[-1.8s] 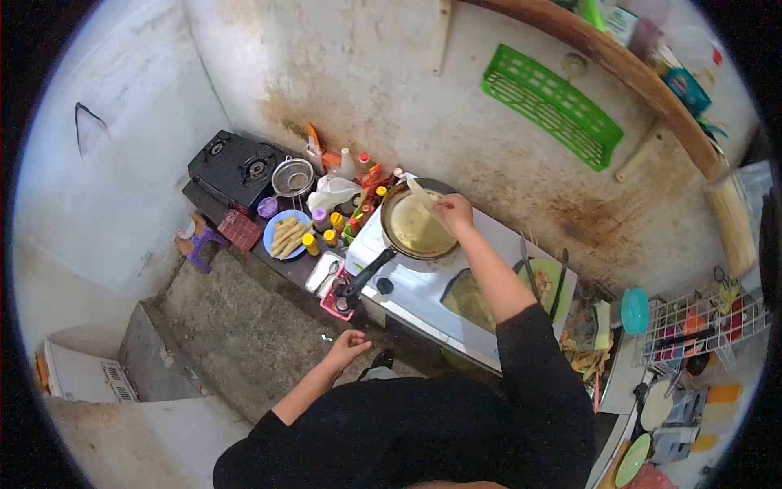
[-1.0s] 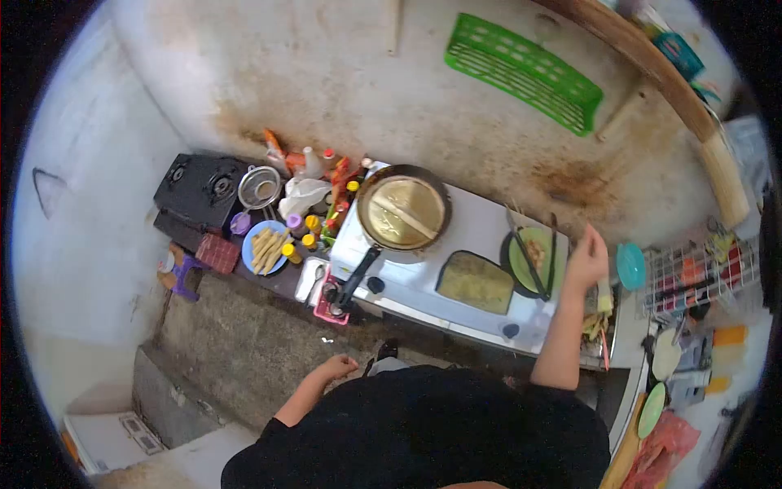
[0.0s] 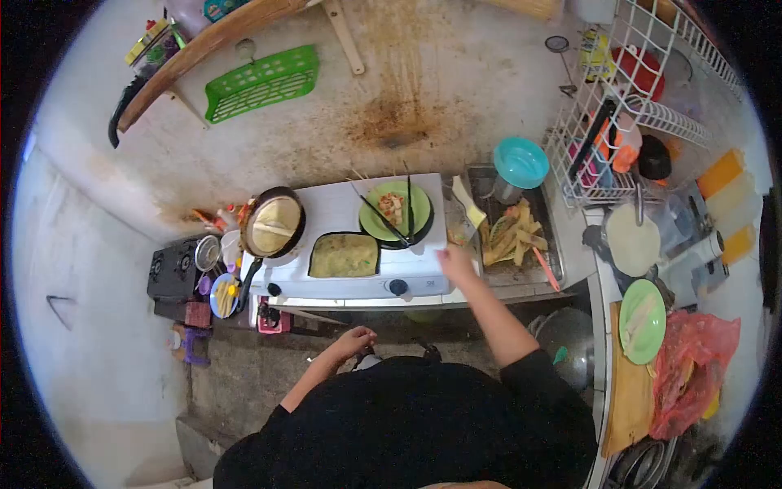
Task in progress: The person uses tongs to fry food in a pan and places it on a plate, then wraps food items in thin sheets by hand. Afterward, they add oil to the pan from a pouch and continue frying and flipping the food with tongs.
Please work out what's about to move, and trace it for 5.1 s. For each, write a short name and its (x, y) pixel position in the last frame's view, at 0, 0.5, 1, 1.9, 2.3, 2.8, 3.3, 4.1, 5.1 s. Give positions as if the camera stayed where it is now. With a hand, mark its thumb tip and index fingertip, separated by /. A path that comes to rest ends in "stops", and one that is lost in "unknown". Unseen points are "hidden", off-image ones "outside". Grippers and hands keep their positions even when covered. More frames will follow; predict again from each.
pale spring roll: (272, 229) (272, 229) (272, 229) (272, 229) (272, 229) (263, 232) (258, 235) stops
black and metal tongs: (395, 213) (392, 209) (339, 243) (282, 233) (279, 234) (269, 239) (263, 250) (265, 244) (277, 238)
left hand: (373, 336)/(375, 338) (353, 346)/(356, 349) (306, 335)/(311, 337) (255, 327)/(261, 329) (253, 328)/(259, 330) (249, 329)/(255, 332) (255, 332)/(260, 333) (256, 336)/(261, 338) (253, 337)/(258, 341)
right hand: (436, 255)/(444, 249) (389, 232)/(414, 209) (349, 278)/(356, 254) (278, 246)/(287, 248) (275, 246)/(283, 250) (267, 258)/(275, 254) (259, 270)/(266, 257) (265, 266)/(268, 249) (284, 262)/(279, 243)

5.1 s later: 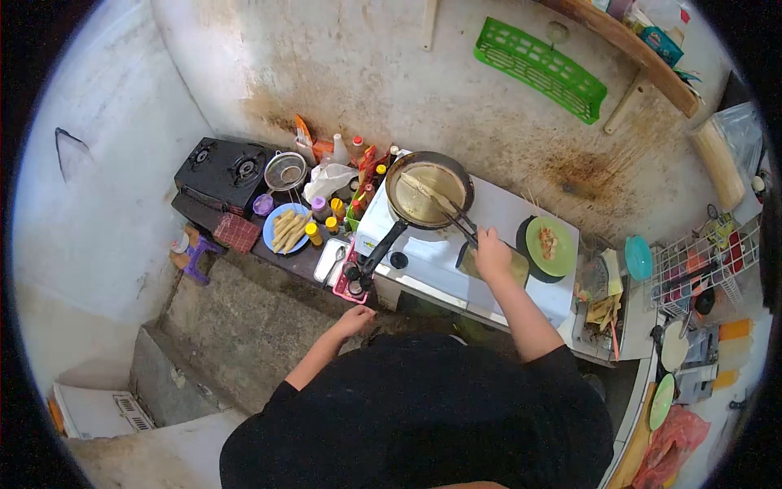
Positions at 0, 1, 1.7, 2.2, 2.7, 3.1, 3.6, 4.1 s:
black and metal tongs: (456, 216) (456, 216) (425, 198) (425, 194) (469, 213) (490, 210) (489, 219) (480, 217)
right hand: (477, 252)/(482, 230) (472, 250)/(480, 230) (441, 217)/(444, 210) (446, 212)/(448, 207) (489, 232)/(488, 231) (503, 237)/(510, 219) (503, 253)/(511, 234) (505, 250)/(504, 241)

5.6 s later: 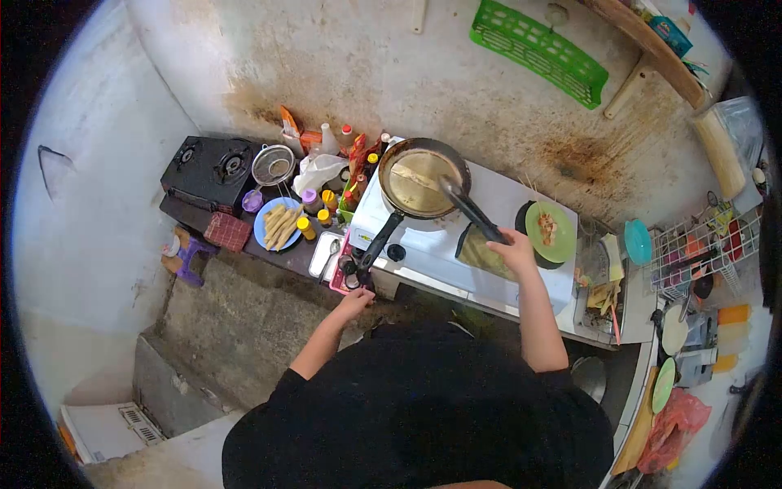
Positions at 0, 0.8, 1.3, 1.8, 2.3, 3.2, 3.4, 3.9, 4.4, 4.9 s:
black and metal tongs: (472, 210) (438, 193) (457, 188) (472, 198) (460, 204) (466, 201) (464, 206) (471, 210) (448, 190) (428, 181)
left hand: (372, 295)/(372, 299) (363, 299)/(363, 303) (358, 298)/(360, 299) (358, 299)/(360, 303) (364, 303)/(365, 305) (367, 300)/(367, 304) (366, 300)/(366, 304) (363, 302)/(364, 304) (364, 302)/(365, 305) (357, 309)/(359, 311)
right hand: (491, 246)/(500, 228) (461, 215)/(460, 199) (477, 209)/(485, 198) (503, 212)/(507, 215) (495, 215)/(497, 218) (495, 231)/(488, 214) (495, 239)/(486, 218) (493, 237)/(498, 210) (461, 212)/(469, 198) (457, 204)/(451, 188)

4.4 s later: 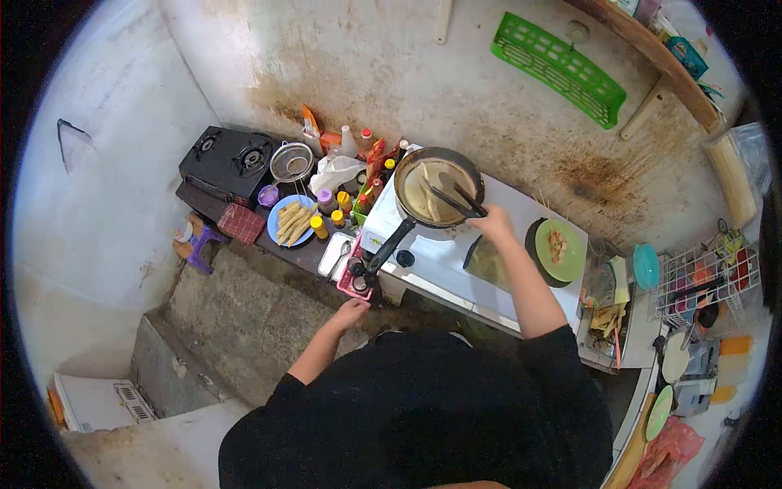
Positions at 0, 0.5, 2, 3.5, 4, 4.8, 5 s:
black and metal tongs: (461, 200) (442, 191) (463, 218) (469, 222) (472, 216) (655, 328) (640, 350)
left hand: (369, 304)/(370, 307) (361, 311)/(364, 312) (365, 308)/(366, 310) (367, 309)/(369, 313) (368, 308)/(368, 312) (417, 314)/(417, 317) (458, 317)/(454, 320)
right hand: (472, 224)/(481, 210) (468, 215)/(464, 199) (477, 251)/(487, 229) (471, 252)/(486, 234) (481, 246)/(488, 236) (640, 359)/(640, 357) (626, 375)/(635, 379)

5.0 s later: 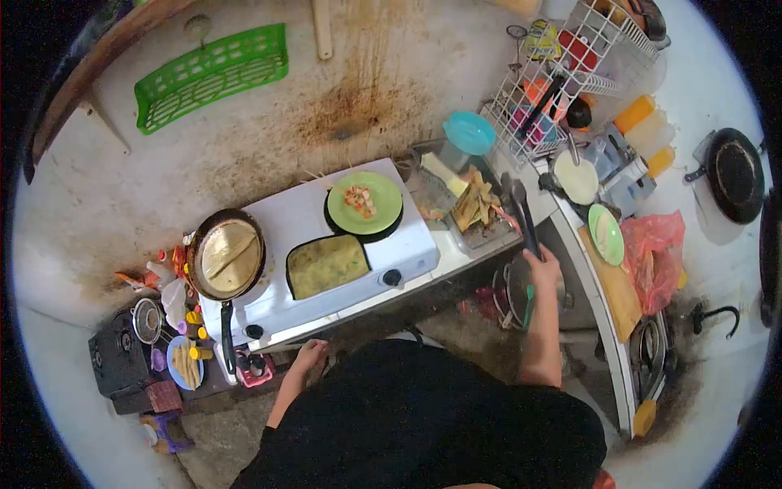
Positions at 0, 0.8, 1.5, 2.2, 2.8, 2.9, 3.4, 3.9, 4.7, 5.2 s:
black and metal tongs: (522, 216) (387, 203) (392, 229) stops
clear cooking oil pouch: (436, 187) (436, 187) (436, 187) (451, 160) (335, 244) (308, 252) (274, 256) (273, 251) (263, 263) (257, 256)
left hand: (325, 341)/(327, 345) (374, 357)/(377, 360) (362, 352)/(362, 356) (386, 323)/(385, 326) (341, 286)/(337, 278) (319, 294)/(318, 289) (300, 293)/(302, 289) (294, 293)/(296, 287) (299, 299)/(299, 292) (287, 286)/(290, 278)
right hand: (527, 251)/(542, 243) (406, 230)/(415, 205) (412, 222)/(445, 198) (468, 157)/(466, 154) (342, 216)/(346, 211) (307, 221)/(319, 222) (231, 228)/(251, 226) (238, 218)/(256, 218) (215, 245)/(230, 234) (206, 237)/(224, 229)

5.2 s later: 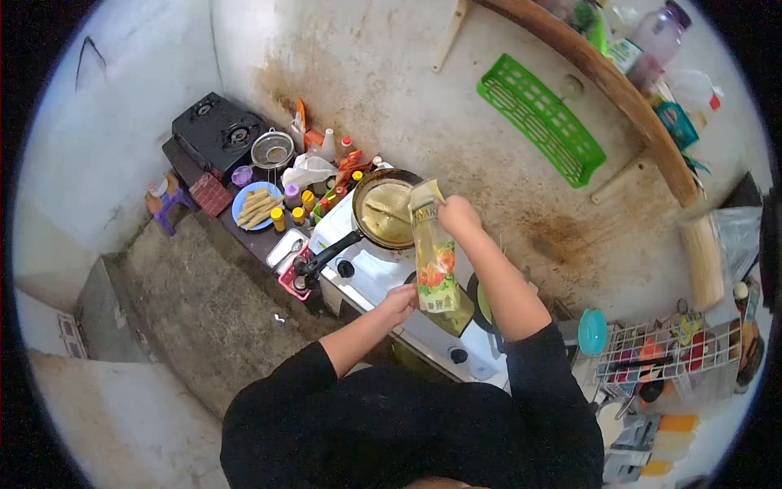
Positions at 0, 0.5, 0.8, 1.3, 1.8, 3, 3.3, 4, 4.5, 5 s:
clear cooking oil pouch: (434, 248) (496, 229) (564, 330) (560, 344) (557, 332) (542, 333) (542, 333) (542, 333) (542, 333) hidden
left hand: (420, 285)/(426, 284) (367, 332)/(372, 330) (380, 331)/(382, 330) (415, 356)/(418, 357) (420, 366)/(421, 370) (483, 347)/(490, 349) (490, 362)/(508, 367) (519, 392)/(518, 399) (595, 452)/(601, 450) (599, 450)/(603, 449)
right hand: (436, 201)/(447, 212) (527, 245)/(522, 250) (598, 329)/(587, 334) (588, 345)/(576, 352) (588, 325)/(579, 336) (480, 390)/(482, 372) (504, 362)/(509, 347) (522, 409)/(526, 396) outside outside

